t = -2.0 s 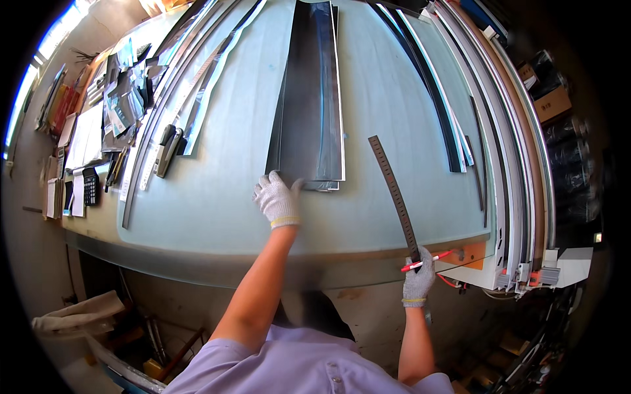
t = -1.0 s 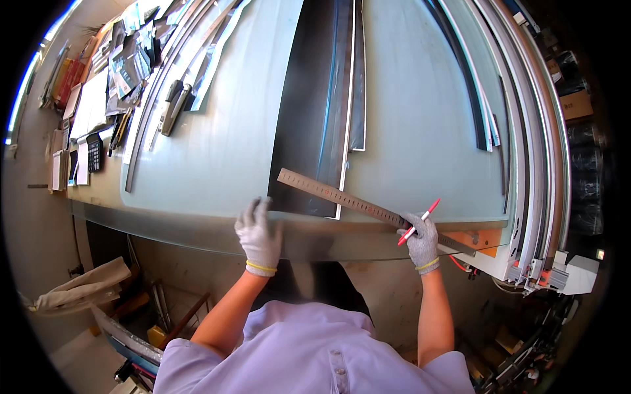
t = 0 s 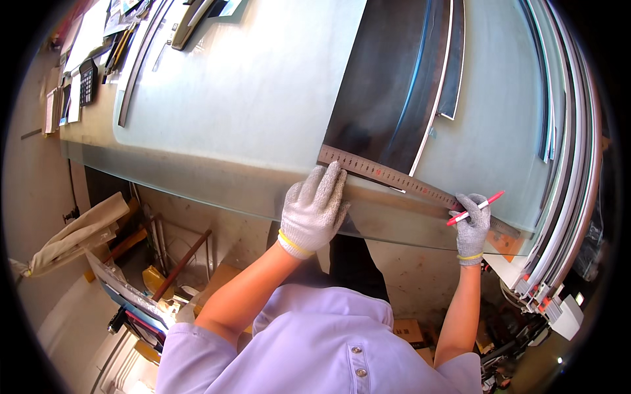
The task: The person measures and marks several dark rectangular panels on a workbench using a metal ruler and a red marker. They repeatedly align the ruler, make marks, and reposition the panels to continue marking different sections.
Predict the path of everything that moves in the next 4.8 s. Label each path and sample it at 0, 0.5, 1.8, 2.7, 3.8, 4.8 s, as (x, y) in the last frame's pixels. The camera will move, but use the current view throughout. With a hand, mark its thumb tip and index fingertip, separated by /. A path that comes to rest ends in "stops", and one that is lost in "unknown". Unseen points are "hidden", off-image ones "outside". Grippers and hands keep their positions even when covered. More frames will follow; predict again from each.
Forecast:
red and white marker: (475, 208) (476, 209) (472, 219) (476, 220) (393, 212) (389, 211)
right hand: (454, 215)/(458, 197) (455, 216)/(460, 197) (453, 208)/(462, 202) (457, 210)/(467, 203) (373, 196)/(384, 187) (370, 183)/(372, 181)

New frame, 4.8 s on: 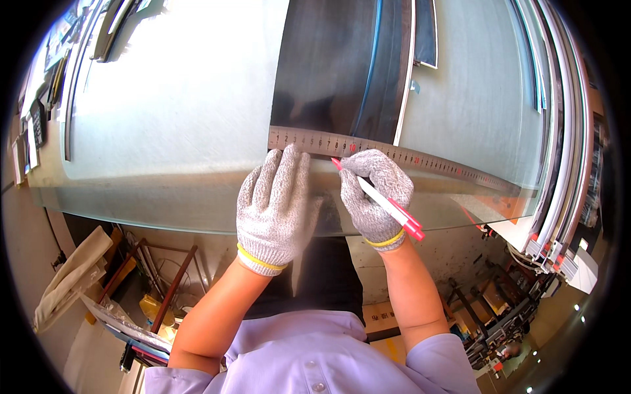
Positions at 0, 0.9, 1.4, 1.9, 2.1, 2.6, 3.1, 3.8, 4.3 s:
red and white marker: (378, 198) (380, 195) (426, 213) (424, 205) (423, 205) (421, 205) (423, 205) (425, 205) (472, 200)
left hand: (310, 198)/(304, 155) (311, 199)/(302, 156) (306, 200)/(298, 155) (298, 199)/(294, 155) stops
right hand: (346, 166)/(348, 162) (345, 166)/(348, 165) (406, 190)/(403, 189) (399, 174)/(399, 172) (396, 174)/(398, 173) (394, 173)/(396, 172) (396, 173)/(397, 173) (399, 176)/(400, 178) (462, 183)/(483, 171)

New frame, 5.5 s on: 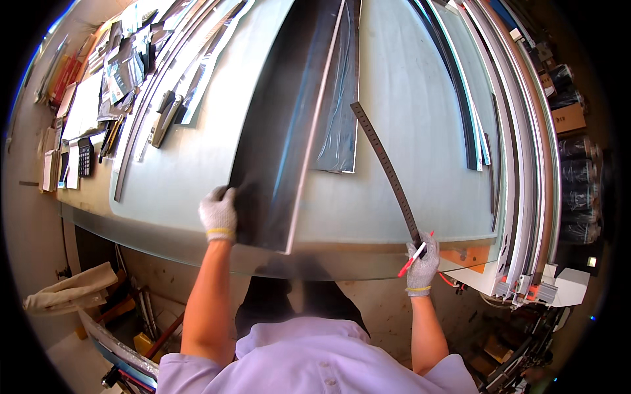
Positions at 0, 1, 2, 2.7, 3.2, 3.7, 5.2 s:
metal ruler: (390, 173) (364, 174) (348, 238) stops
red and white marker: (415, 255) (402, 213) (413, 254) (414, 253) (413, 253) (326, 264) (351, 270)
dark rectangular panel with a thin blue stripe: (284, 118) (222, 176) stops
dark rectangular panel with wrinkled blue film: (341, 94) (323, 93) (305, 191) stops
left hand: (232, 189)/(228, 187) (300, 162)/(285, 159) (293, 265)/(288, 243) (293, 268)/(290, 243) (291, 266)/(289, 242) (290, 264)/(286, 241) (286, 264)/(282, 242)
right hand: (411, 247)/(419, 233) (396, 208)/(401, 192) (408, 251)/(406, 237) (408, 249)/(407, 235) (409, 249)/(410, 233) (304, 251)/(307, 244) (335, 253)/(337, 252)

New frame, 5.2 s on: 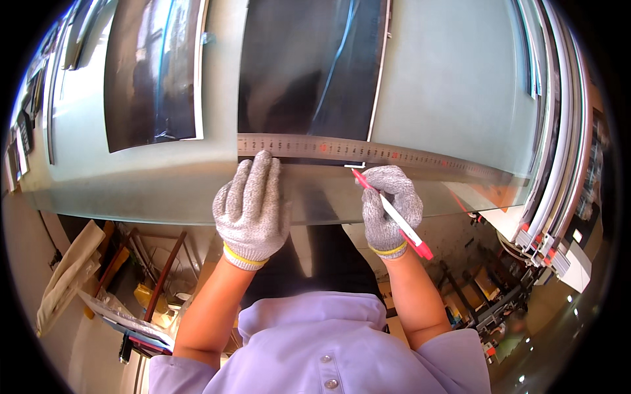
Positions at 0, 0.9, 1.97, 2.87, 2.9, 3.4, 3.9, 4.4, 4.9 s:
metal ruler: (380, 154) (383, 153) (384, 153) (382, 154) (382, 154) (385, 153) (394, 190) (458, 121) (474, 98)
red and white marker: (392, 213) (399, 203) (401, 202) (402, 201) (401, 200) (442, 192) (444, 235) (470, 212) (479, 198)
dark rectangular panel with wrinkled blue film: (313, 67) (313, 67) (313, 67) (313, 67) (313, 67) (313, 67) (313, 67) outside outside
left hand: (281, 197)/(272, 162) (277, 195)/(263, 159) (277, 195)/(264, 159) (277, 196)/(263, 159) (276, 196)/(263, 160) (276, 195)/(265, 159) (259, 172)/(218, 143) (289, 110)/(255, 100) (150, 57)/(154, 52)
right hand: (366, 181)/(369, 179) (370, 171)/(375, 170) (370, 172)/(375, 170) (369, 171)/(376, 172) (369, 171)/(375, 172) (430, 167)/(444, 152) (443, 220)/(446, 213) (467, 195)/(477, 185) (470, 177)/(483, 165)

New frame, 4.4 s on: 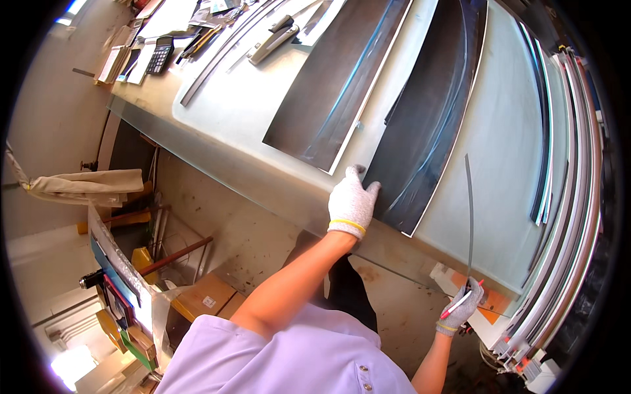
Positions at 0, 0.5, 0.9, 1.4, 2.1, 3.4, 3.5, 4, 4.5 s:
metal ruler: (471, 231) (487, 216) (473, 211) (464, 216) (424, 241) (429, 230) (429, 230) (429, 233) (432, 235)
red and white marker: (460, 300) (471, 290) (465, 284) (458, 286) (452, 285) (465, 267) stops
dark rectangular panel with wrinkled blue film: (434, 113) (389, 88) (362, 57) (345, 94) stops
dark rectangular panel with a wide blue stripe: hidden (449, 77) (449, 77) (450, 87) (436, 145) (420, 161) stops
left hand: (376, 185)/(358, 170) (332, 114)/(330, 111) (331, 81)/(324, 69) (390, 112)/(382, 109) (356, 222)/(363, 198) (365, 243)/(376, 209) stops
right hand: (462, 287)/(471, 280) (468, 273)/(480, 266) (459, 270)/(471, 262) (453, 273)/(466, 264) (444, 279)/(456, 264) (458, 263)/(466, 247) stops

